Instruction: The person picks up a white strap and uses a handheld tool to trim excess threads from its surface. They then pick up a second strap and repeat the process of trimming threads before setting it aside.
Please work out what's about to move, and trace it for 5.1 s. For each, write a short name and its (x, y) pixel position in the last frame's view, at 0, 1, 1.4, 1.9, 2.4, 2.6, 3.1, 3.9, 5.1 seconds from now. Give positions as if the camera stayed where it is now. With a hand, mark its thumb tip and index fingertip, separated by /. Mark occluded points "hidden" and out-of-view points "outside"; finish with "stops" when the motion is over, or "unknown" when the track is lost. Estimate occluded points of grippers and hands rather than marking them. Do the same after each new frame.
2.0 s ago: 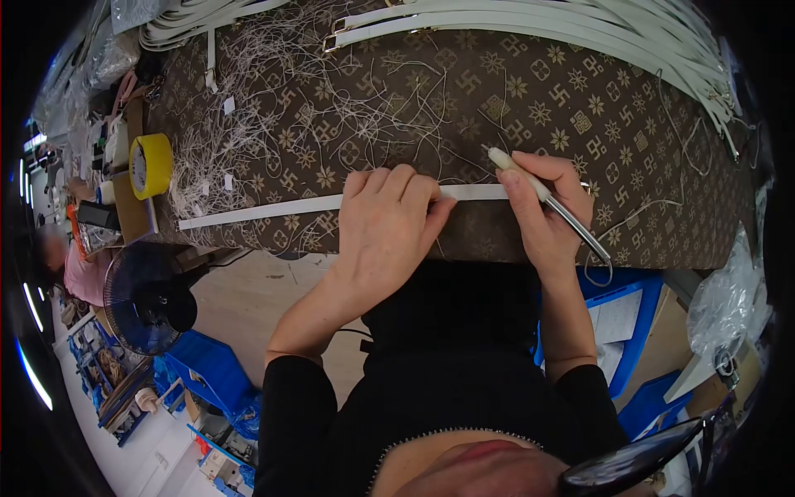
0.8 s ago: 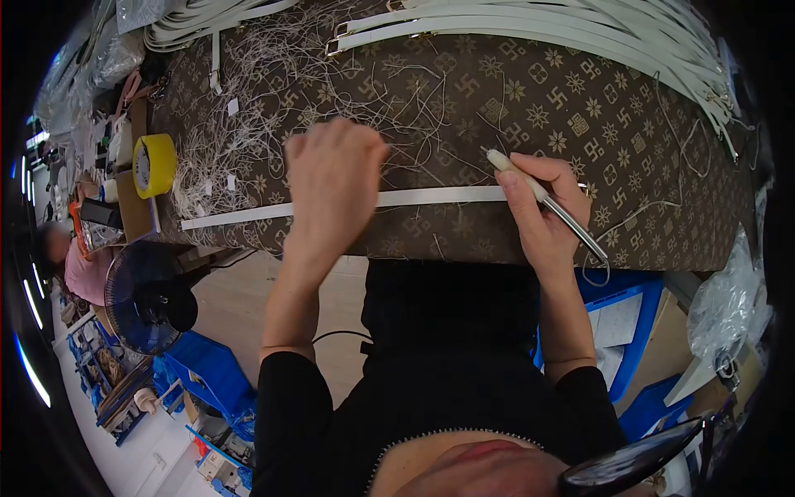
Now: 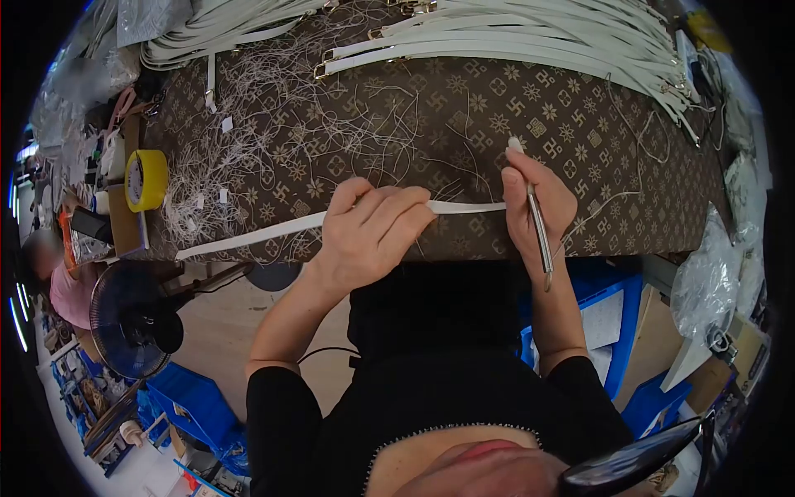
white strap with gold buckles: (432, 207) (397, 197) (419, 167) (534, 69) stops
white strap with gold buckles: hidden hidden hidden hidden hidden hidden (450, 230) (399, 201) (424, 195)
corded metal thread-trimming pen: (534, 207) (708, 196) (711, 172) hidden (720, 140) (713, 153) (564, 172) (641, 224) (534, 206)
left hand: (419, 213)/(423, 208) (260, 255)/(272, 228) (279, 225)/(291, 207) (276, 45)/(273, 23) outside outside (438, 254)/(422, 238) (263, 197)/(247, 195) (427, 192)/(424, 193)
right hand: (500, 169)/(510, 156) (702, 154)/(704, 151) (703, 131)/(705, 127) unknown

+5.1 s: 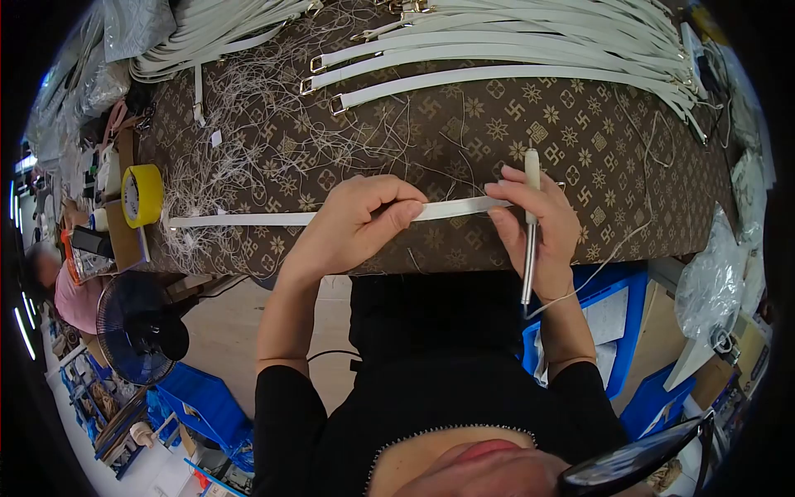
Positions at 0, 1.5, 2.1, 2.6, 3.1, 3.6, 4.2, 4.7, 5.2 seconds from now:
white strap with gold buckles: (416, 212) (371, 244) (395, 249) (390, 256) (402, 268) (388, 271) (335, 291) (362, 335) (362, 302)
corded metal thread-trimming pen: (532, 224) (512, 240) (525, 222) (514, 198) (502, 202) (542, 202) (554, 269) (518, 250) (520, 255)
left hand: (420, 209)/(417, 208) (432, 249)/(434, 250) (450, 266)/(450, 263) (446, 239)/(452, 250) (459, 269)/(474, 260) (437, 254)/(459, 248) (363, 237)/(398, 241) (370, 228)/(384, 266) (387, 238)/(416, 262)
right hand: (493, 204)/(500, 185) (473, 235)/(476, 218) (484, 215)/(482, 210) (491, 198)/(481, 176) (491, 193)/(483, 169) (525, 186)/(508, 167) (498, 243)/(481, 211) (442, 260)/(428, 184) (459, 251)/(438, 221)

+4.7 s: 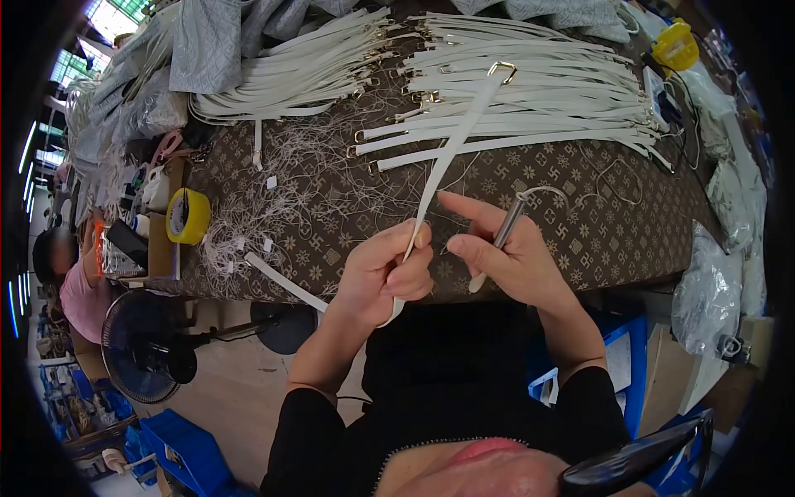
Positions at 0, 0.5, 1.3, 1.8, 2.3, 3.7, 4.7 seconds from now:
white strap with gold buckles: (397, 303) (397, 284) (412, 274) (399, 296) (410, 299) (422, 311) (423, 311)
corded metal thread-trimming pen: (502, 237) (504, 242) (501, 234) (495, 244) (502, 256) (515, 258) (510, 258)
left hand: (408, 225)/(417, 247) (419, 231)/(436, 252) (422, 225)/(438, 249) (447, 216)/(468, 217) (437, 204)/(459, 204) (447, 215)/(462, 223) (450, 222)/(463, 228)
right hand: (454, 244)/(443, 203) (464, 242)/(450, 229) (458, 239)/(446, 229) (453, 251)/(452, 255) (460, 250)/(463, 247) (473, 268)/(480, 267) (473, 265)/(481, 263)

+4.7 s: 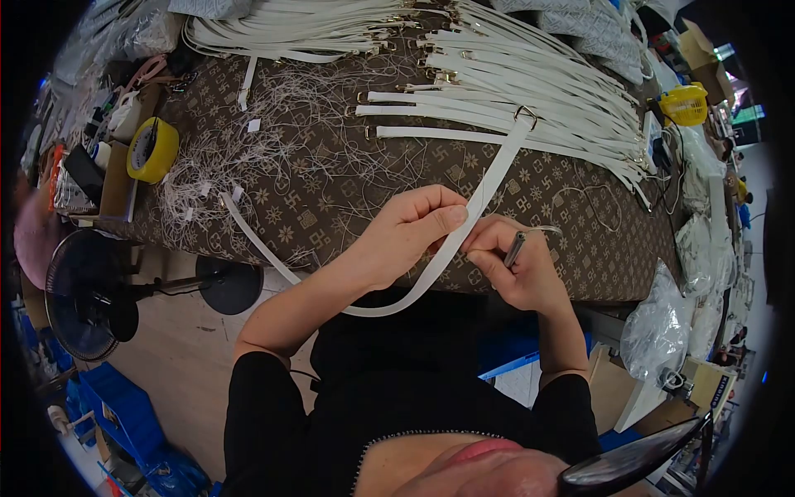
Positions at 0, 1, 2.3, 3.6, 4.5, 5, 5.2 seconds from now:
white strap with gold buckles: (412, 297) (377, 289) (390, 214) (378, 217) stops
corded metal thread-trimming pen: (511, 257) (565, 261) (528, 240) (476, 234) (474, 230) (548, 232) (511, 262)
left hand: (462, 208)/(470, 217) (446, 212)/(450, 221) (455, 235)/(456, 218) (431, 233)/(440, 225) (438, 238)/(445, 227) (437, 237)/(438, 230) (438, 235)/(438, 229)
right hand: (471, 257)/(480, 256) (541, 253)/(529, 243) (516, 232)/(524, 231) (461, 228)/(454, 210) (461, 231)/(459, 215) (551, 238)/(526, 212) (479, 257)/(488, 241)

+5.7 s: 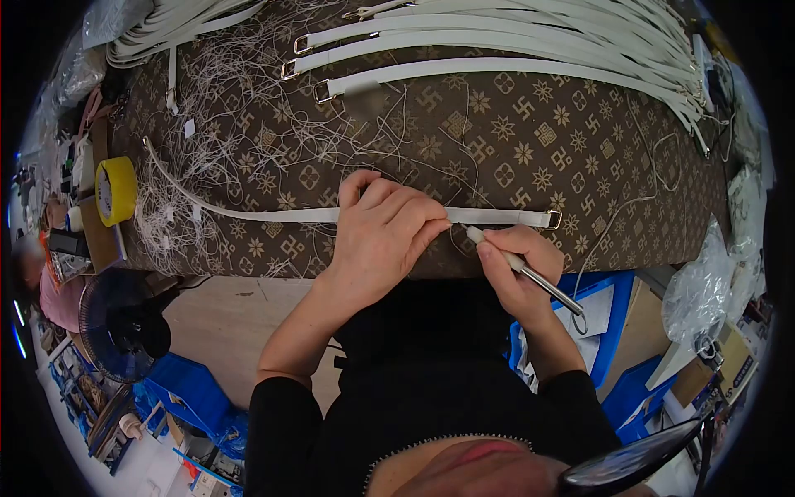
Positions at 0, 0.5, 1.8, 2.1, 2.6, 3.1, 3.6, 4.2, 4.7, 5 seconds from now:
corded metal thread-trimming pen: (520, 266) (517, 264) (514, 265) (513, 266) (512, 266) (539, 258) (525, 240) (519, 243) stops
left hand: (443, 222)/(437, 216) (442, 222)/(435, 214) (441, 221)/(434, 213) (442, 220)/(435, 213) (441, 219)/(433, 213) (401, 226)/(407, 198) (403, 224)/(397, 220) (403, 228)/(402, 212) (409, 227)/(407, 220) (399, 229)/(399, 213)
right hand: (479, 247)/(488, 238) (473, 246)/(481, 233) (466, 248)/(479, 233) (465, 247)/(478, 232) (466, 247)/(477, 235) (500, 241)/(500, 234) (477, 224)/(479, 215) (469, 227)/(475, 216) stops

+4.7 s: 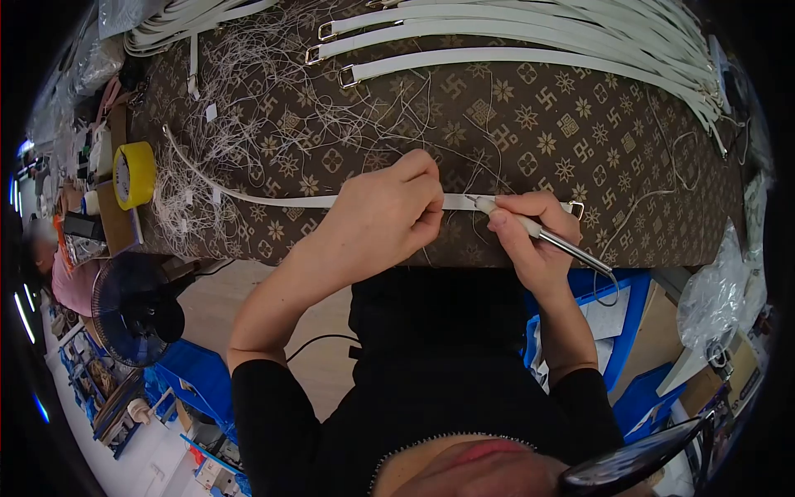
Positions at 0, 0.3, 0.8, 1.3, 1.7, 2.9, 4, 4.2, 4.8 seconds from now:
corded metal thread-trimming pen: (542, 232) (541, 232) (541, 232) (542, 232) (542, 231) (543, 232) (516, 249) stops
right hand: (491, 216)/(498, 201) (490, 217)/(495, 201) (490, 216)/(497, 201) (492, 216)/(498, 200) (493, 215)/(499, 199) (495, 217)/(500, 201) (466, 235)/(476, 221) stops

